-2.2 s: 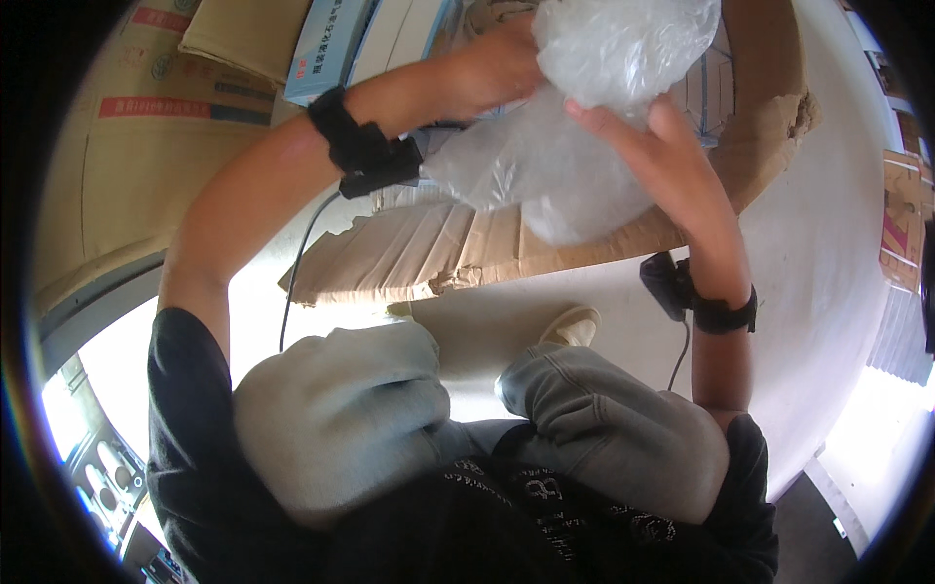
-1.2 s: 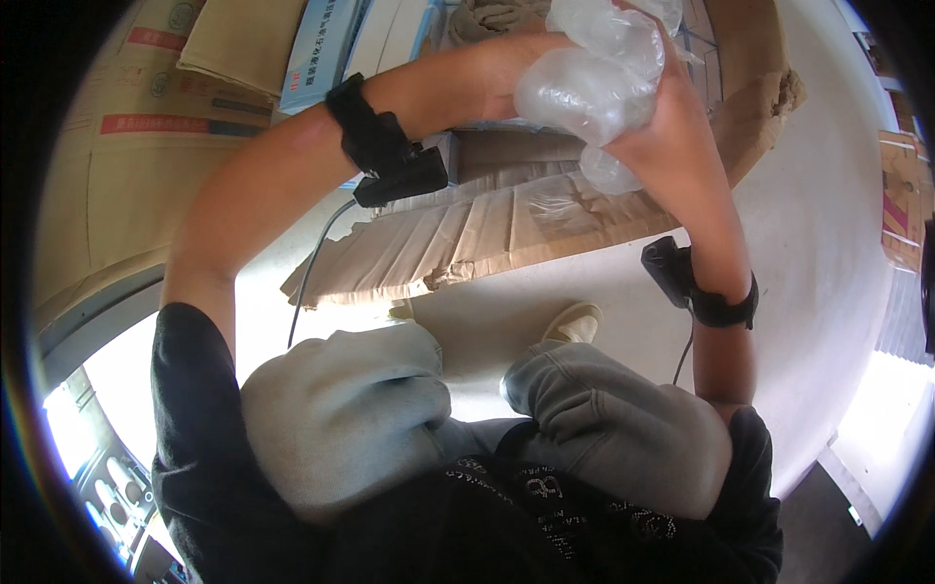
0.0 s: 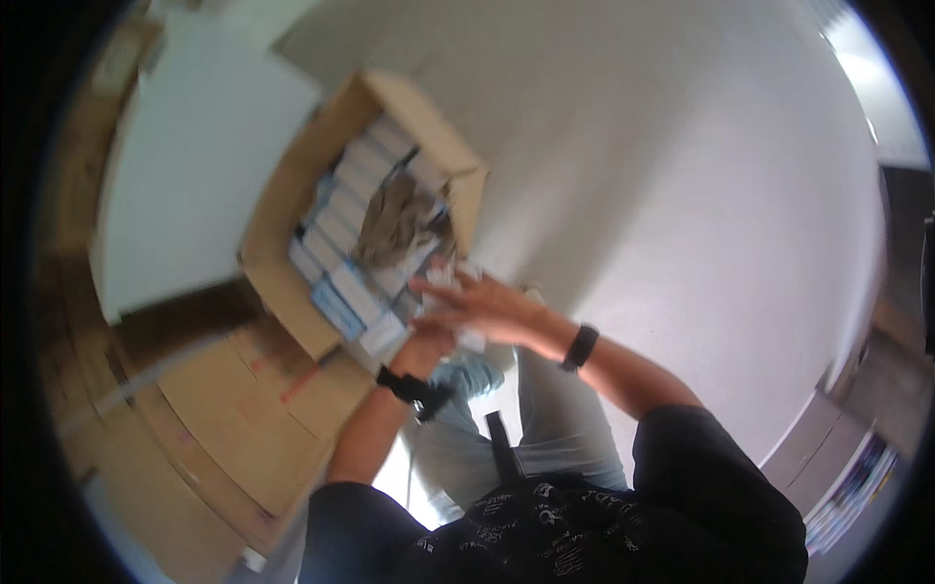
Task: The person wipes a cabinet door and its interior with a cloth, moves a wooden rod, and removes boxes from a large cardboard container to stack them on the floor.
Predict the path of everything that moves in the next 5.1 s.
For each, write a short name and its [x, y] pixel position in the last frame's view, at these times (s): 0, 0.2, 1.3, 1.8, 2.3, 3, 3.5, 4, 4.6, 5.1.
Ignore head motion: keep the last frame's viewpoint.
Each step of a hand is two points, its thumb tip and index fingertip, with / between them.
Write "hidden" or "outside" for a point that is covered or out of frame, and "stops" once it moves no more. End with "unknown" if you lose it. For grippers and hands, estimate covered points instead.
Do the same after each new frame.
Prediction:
clear plastic bag: [456, 299] [591, 349] [866, 392] [878, 378] [890, 360] [902, 347] [899, 359] [890, 386] [823, 383] [823, 383]
left hand: [458, 299]/[463, 281] [604, 359]/[589, 312] [874, 390]/[868, 396] [881, 368]/[875, 376] [888, 359]/[886, 366] [900, 343]/[897, 351] [897, 358]/[896, 363] [896, 380]/[890, 381] [881, 378]/[881, 374] [886, 356]/[883, 352]
right hand: [461, 316]/[418, 315] [614, 351]/[609, 330] [857, 401]/[855, 401] [879, 386]/[885, 381] [893, 363]/[894, 360] [905, 350]/[907, 349] [902, 361]/[902, 360] [891, 384]/[889, 390] [878, 381]/[875, 380] [890, 337]/[888, 335]

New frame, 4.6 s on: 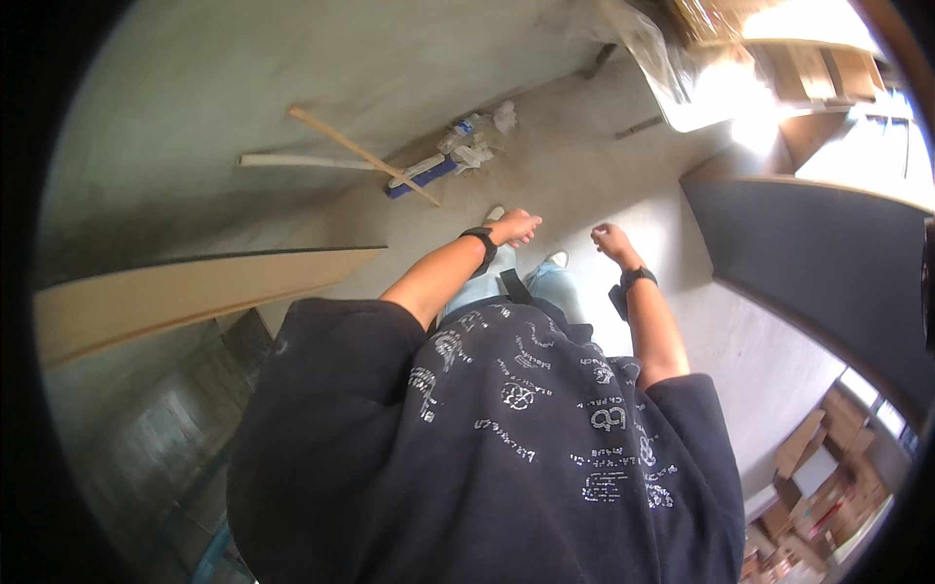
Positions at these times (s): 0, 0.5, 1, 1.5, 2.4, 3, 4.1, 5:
left hand: [539, 218]/[533, 227] [610, 344]/[596, 337] [627, 421]/[621, 407] [728, 391]/[728, 382] [792, 363]/[791, 358] [814, 403]/[813, 400] [825, 428]/[825, 426] [818, 404]/[817, 404]
right hand: [589, 233]/[591, 235] [579, 377]/[575, 373] [600, 407]/[594, 404] [639, 451]/[635, 446] [762, 450]/[760, 447] [769, 442]/[766, 441] [803, 436]/[801, 436] [805, 428]/[806, 428]

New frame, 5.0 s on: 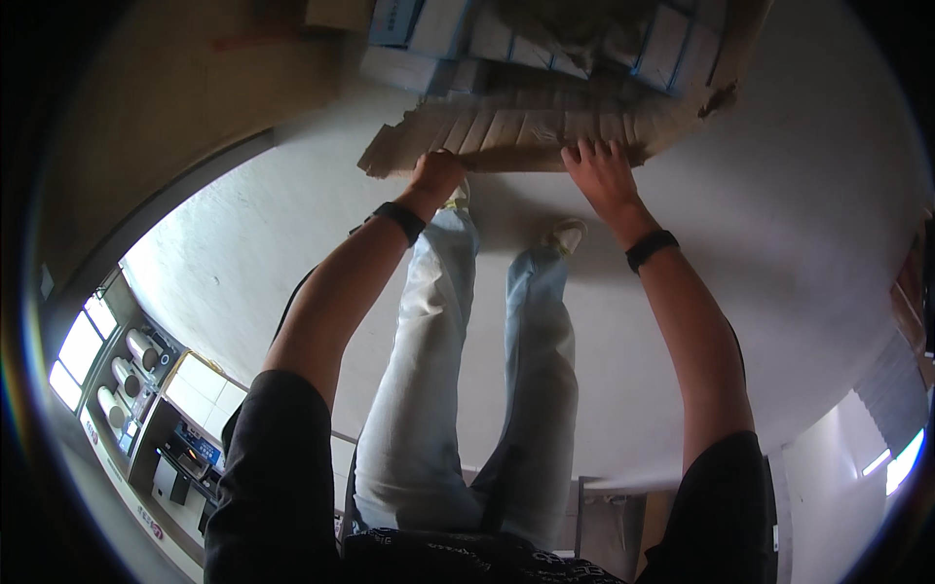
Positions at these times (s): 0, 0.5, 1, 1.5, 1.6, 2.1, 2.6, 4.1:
large torn cardboard box: [548, 80] [582, 91] [573, 112] [549, 148] [549, 148] [529, 141] [552, 105] [552, 105]
small blue product box: [400, 70] [400, 70] [400, 70] [454, 195] [459, 195] [526, 245] [590, 263] [573, 275]
small blue product box: [460, 79] [460, 79] [460, 79] [460, 79] [460, 79] [460, 79] [460, 79] [524, 235]
left hand: [443, 183]/[447, 175] [565, 229]/[568, 221] [495, 236]/[503, 209] [431, 181]/[458, 174] [450, 180]/[471, 179] [482, 240]/[486, 243] [478, 253]/[478, 256] [490, 243]/[513, 227]
right hand: [583, 162]/[575, 152] [687, 177]/[679, 166] [553, 208]/[550, 202] [446, 227]/[447, 211] [446, 225]/[444, 207] [511, 267]/[536, 245] [576, 267]/[596, 274] [504, 253]/[547, 244]

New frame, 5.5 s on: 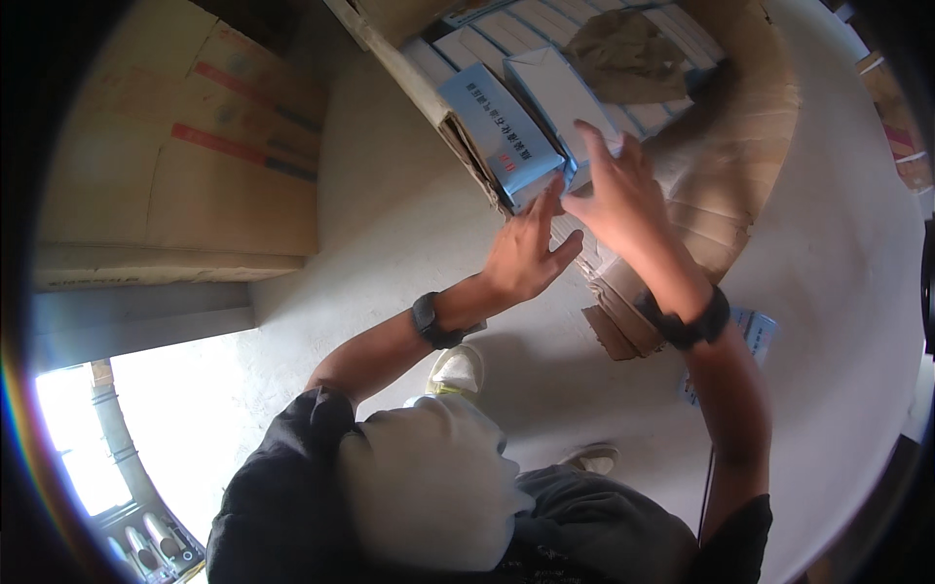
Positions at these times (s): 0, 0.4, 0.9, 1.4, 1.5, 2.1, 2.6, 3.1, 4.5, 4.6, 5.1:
small blue product box: [560, 105] [591, 116] [759, 311] [753, 364] [744, 360] [748, 356] [777, 359] stops
small blue product box: [500, 134] [500, 134] [500, 134] [500, 134] [500, 134] [500, 134] [500, 134] [499, 121] [815, 350] stops
left hand: [574, 239]/[561, 180] [587, 254]/[584, 174] [695, 321]/[711, 242] [720, 402]/[747, 326] [709, 405]/[740, 339] [672, 417]/[710, 368] [582, 372]/[585, 371] [546, 264]/[528, 206] [674, 414]/[709, 351] [670, 408]/[696, 347] [690, 407]/[719, 356]
right hand: [575, 190]/[588, 133] [606, 160]/[619, 124] [806, 347]/[773, 333] [750, 404]/[729, 393] [750, 403]/[727, 395] [732, 384]/[768, 372] [721, 307]/[749, 268] [518, 179]/[522, 117] [776, 427]/[772, 407] [752, 418]/[745, 404] [747, 400]/[734, 394]

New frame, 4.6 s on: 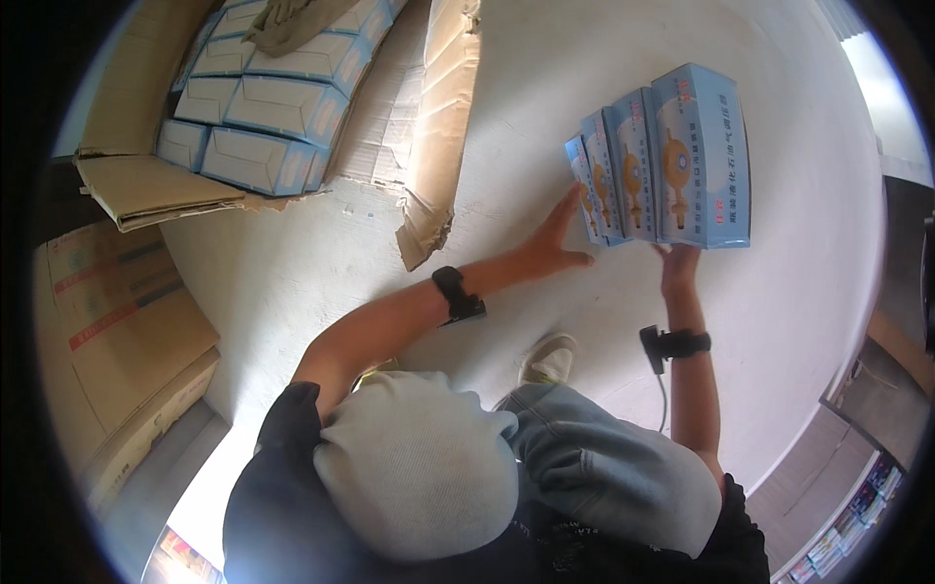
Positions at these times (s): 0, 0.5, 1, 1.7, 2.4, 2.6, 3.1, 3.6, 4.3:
small blue product box: [285, 109] [285, 109] [285, 109] [285, 109] [326, 155] [311, 209] [407, 320] [595, 164] [596, 177]
left hand: [590, 263]/[577, 184] [616, 248]/[616, 177] [567, 300]/[583, 267] [322, 172]/[292, 128] [346, 202]/[288, 139] [275, 266]/[234, 208] [377, 322]/[385, 290] [552, 182]/[545, 152] [329, 232]/[320, 202]
right hand: [700, 220]/[687, 209] [685, 204]/[670, 205] [700, 191]/[691, 187] [311, 144]/[311, 117] [370, 184]/[360, 76] [357, 251]/[350, 118] [430, 373]/[396, 320] [586, 205]/[573, 172] [400, 307]/[372, 286]

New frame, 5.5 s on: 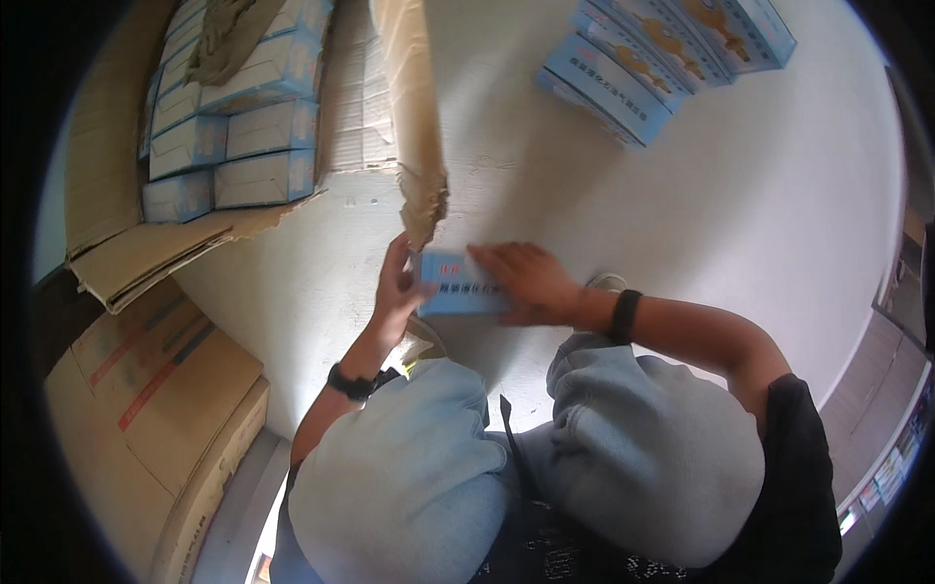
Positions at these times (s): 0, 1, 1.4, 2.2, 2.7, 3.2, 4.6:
small blue product box: [465, 283] [584, 140] stops
left hand: [438, 283]/[423, 233] [529, 168]/[537, 148] [507, 183]/[512, 168] [304, 143]/[289, 112] [302, 151]/[287, 118] [301, 150]/[291, 111] [295, 163]/[287, 155]
right hand: [504, 316]/[475, 248] [544, 208]/[530, 203] [520, 235]/[502, 224] [396, 235]/[362, 206] [405, 240]/[372, 215] [385, 242]/[353, 210] [331, 211]/[314, 167]

